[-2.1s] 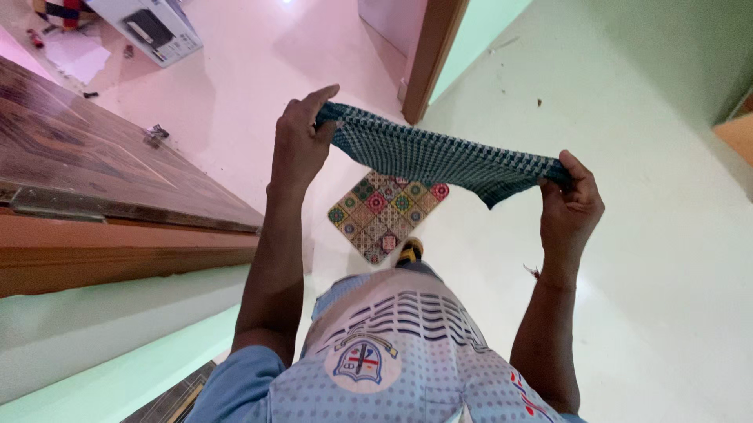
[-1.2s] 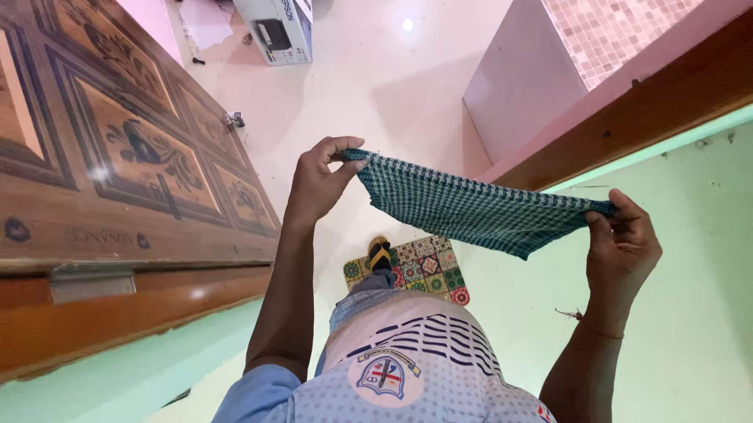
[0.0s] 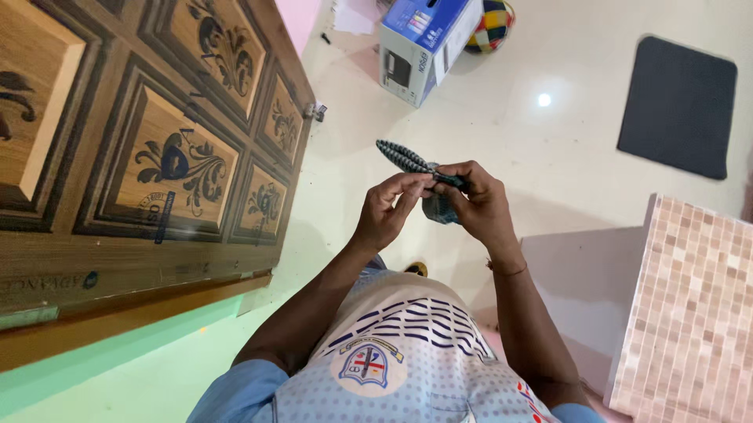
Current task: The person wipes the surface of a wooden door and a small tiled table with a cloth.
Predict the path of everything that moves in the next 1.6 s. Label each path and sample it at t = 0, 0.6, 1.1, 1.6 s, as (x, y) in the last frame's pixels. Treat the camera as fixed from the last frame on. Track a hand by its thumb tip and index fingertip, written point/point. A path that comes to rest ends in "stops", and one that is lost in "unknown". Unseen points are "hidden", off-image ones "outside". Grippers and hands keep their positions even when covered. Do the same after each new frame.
teal checkered cloth: (424, 176) (378, 77) (260, 68) outside
left hand: (419, 188)/(429, 177) (346, 90)/(347, 85) (235, 96)/(221, 86) outside
right hand: (440, 186)/(442, 172) (411, 46)/(405, 24) (270, 12)/(258, 3) outside

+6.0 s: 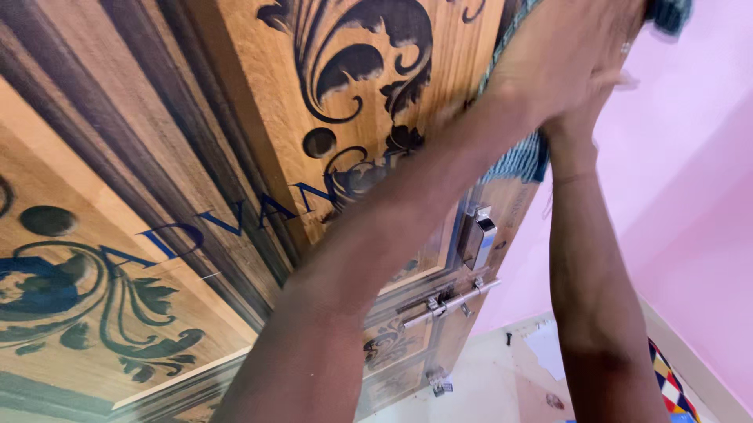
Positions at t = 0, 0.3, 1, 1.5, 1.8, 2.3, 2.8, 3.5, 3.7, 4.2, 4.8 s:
teal checkered cloth: (535, 100) (535, 116) (482, 135) (357, 152) (269, 248) (145, 305) outside (248, 321) (296, 279) (410, 248) (436, 257)
left hand: (632, 85)/outside (581, 146)/(587, 65) (539, 149)/(505, 67) (393, 196)/(323, 124) (302, 292)/(235, 228) (181, 338)/(112, 281) outside (283, 363)/(242, 317) (325, 329)/(283, 283) (434, 294)/(406, 240) (490, 293)/(471, 240)
right hand: (539, 68)/(585, 27) (522, 123)/(563, 95) (481, 139)/(495, 98) (349, 168)/(358, 128) (269, 263)/(266, 221) (143, 335)/(123, 287) outside (240, 349)/(240, 312) (301, 298)/(304, 274) (396, 262)/(409, 235) (421, 271)/(424, 254)

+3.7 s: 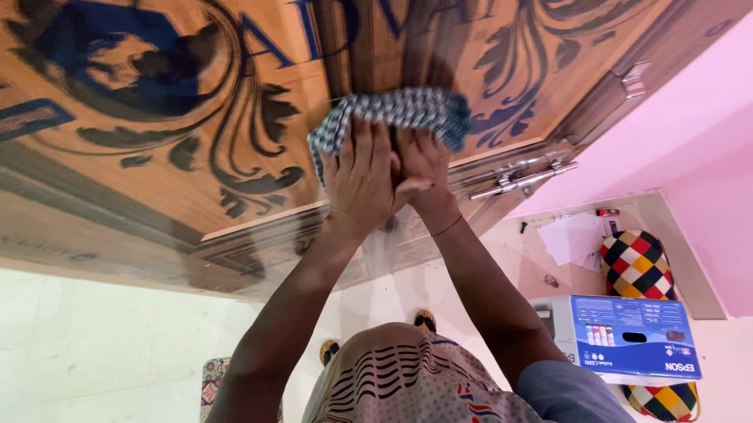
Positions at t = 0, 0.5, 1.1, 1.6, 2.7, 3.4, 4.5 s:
teal checkered cloth: (388, 127) (519, 107) (524, 126) (520, 174) (530, 171) (410, 162) (207, 233)
left hand: (422, 183)/(376, 129) (547, 160)/(528, 93) (594, 169)/(585, 107) (534, 218)/(533, 165) (584, 214)/(583, 161) (421, 237)/(360, 196) (237, 273)/(200, 234)
right hand: (388, 150)/(393, 124) (489, 124)/(510, 94) (494, 142)/(499, 124) (493, 195)/(486, 173) (507, 192)/(522, 175) (380, 196)/(370, 195) (228, 275)/(199, 255)

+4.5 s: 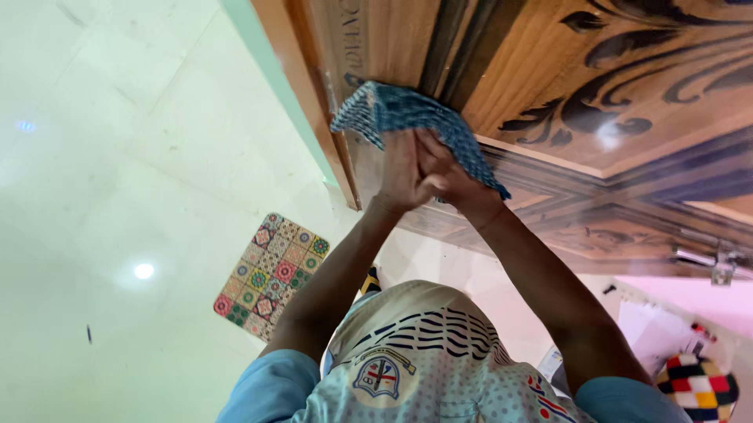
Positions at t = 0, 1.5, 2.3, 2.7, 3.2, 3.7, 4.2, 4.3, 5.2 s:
teal checkered cloth: (421, 123) (438, 142) (403, 177) (430, 188) (501, 191) (581, 213) (618, 243) (624, 244) (501, 217)
left hand: (442, 180)/(414, 120) (449, 177)/(421, 123) (398, 202)/(383, 173) (433, 213)/(414, 180) (514, 222)/(506, 183) (587, 247)/(602, 214) (604, 271)/(640, 256) (608, 273)/(646, 260) (501, 239)/(502, 214)
right hand: (404, 172)/(393, 138) (416, 151)/(424, 121) (401, 191)/(390, 175) (422, 191)/(423, 168) (490, 193)/(501, 178) (571, 205)/(596, 196) (602, 230)/(634, 234) (600, 229)/(633, 235) (494, 205)/(509, 201)

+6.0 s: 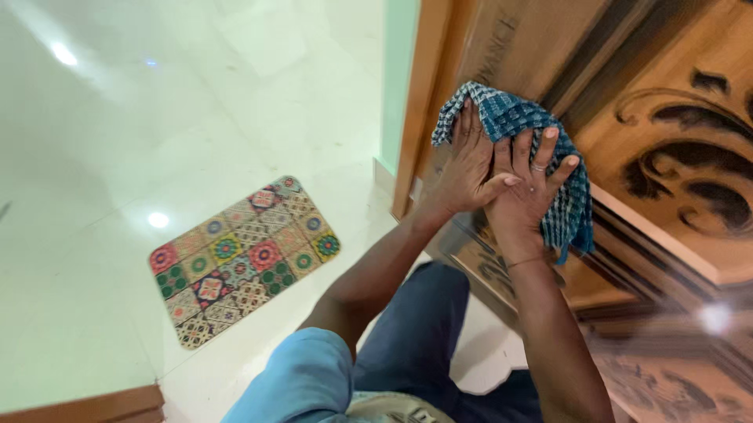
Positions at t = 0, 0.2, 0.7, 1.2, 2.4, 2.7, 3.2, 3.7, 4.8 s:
teal checkered cloth: (518, 147) (487, 156) (521, 220) (660, 343) outside (660, 286) outside hidden hidden
left hand: (513, 182)/(495, 114) (491, 180)/(469, 121) (554, 270)/(556, 218) (666, 401)/(667, 348) outside (665, 356)/(653, 281) outside unknown
right hand: (496, 154)/(514, 129) (474, 169)/(483, 141) (510, 239)/(518, 225) (636, 346)/(674, 351) (662, 337)/(702, 341) (644, 291)/(685, 287) outside unknown

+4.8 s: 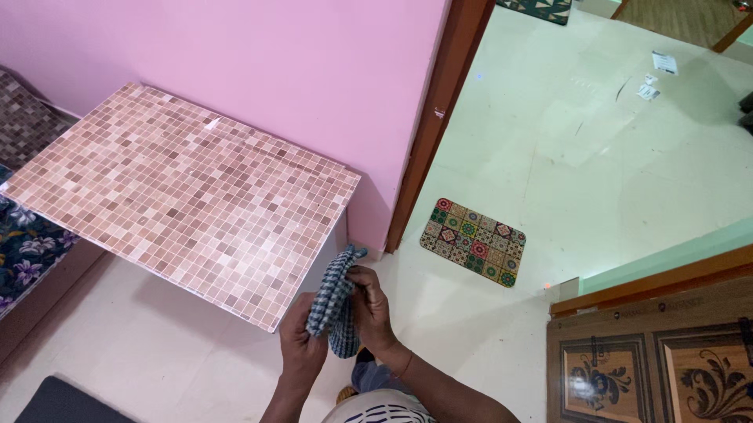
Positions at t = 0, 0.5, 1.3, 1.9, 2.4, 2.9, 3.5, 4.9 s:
teal checkered cloth: (337, 300) (342, 237) (245, 257) (248, 275) (253, 270) (250, 280) (243, 277) (325, 185)
left hand: (326, 310)/(330, 297) (330, 260)/(339, 226) (217, 263)/(185, 257) (261, 289)/(251, 258) (264, 289)/(268, 261) (242, 294)/(259, 263) (240, 295)/(257, 263) (322, 193)/(329, 174)
right hand: (355, 290)/(347, 279) (334, 257)/(330, 247) (261, 273)/(264, 250) (265, 302)/(266, 275) (258, 290)/(270, 267) (257, 295)/(271, 275) (246, 285)/(261, 264) (327, 187)/(338, 173)

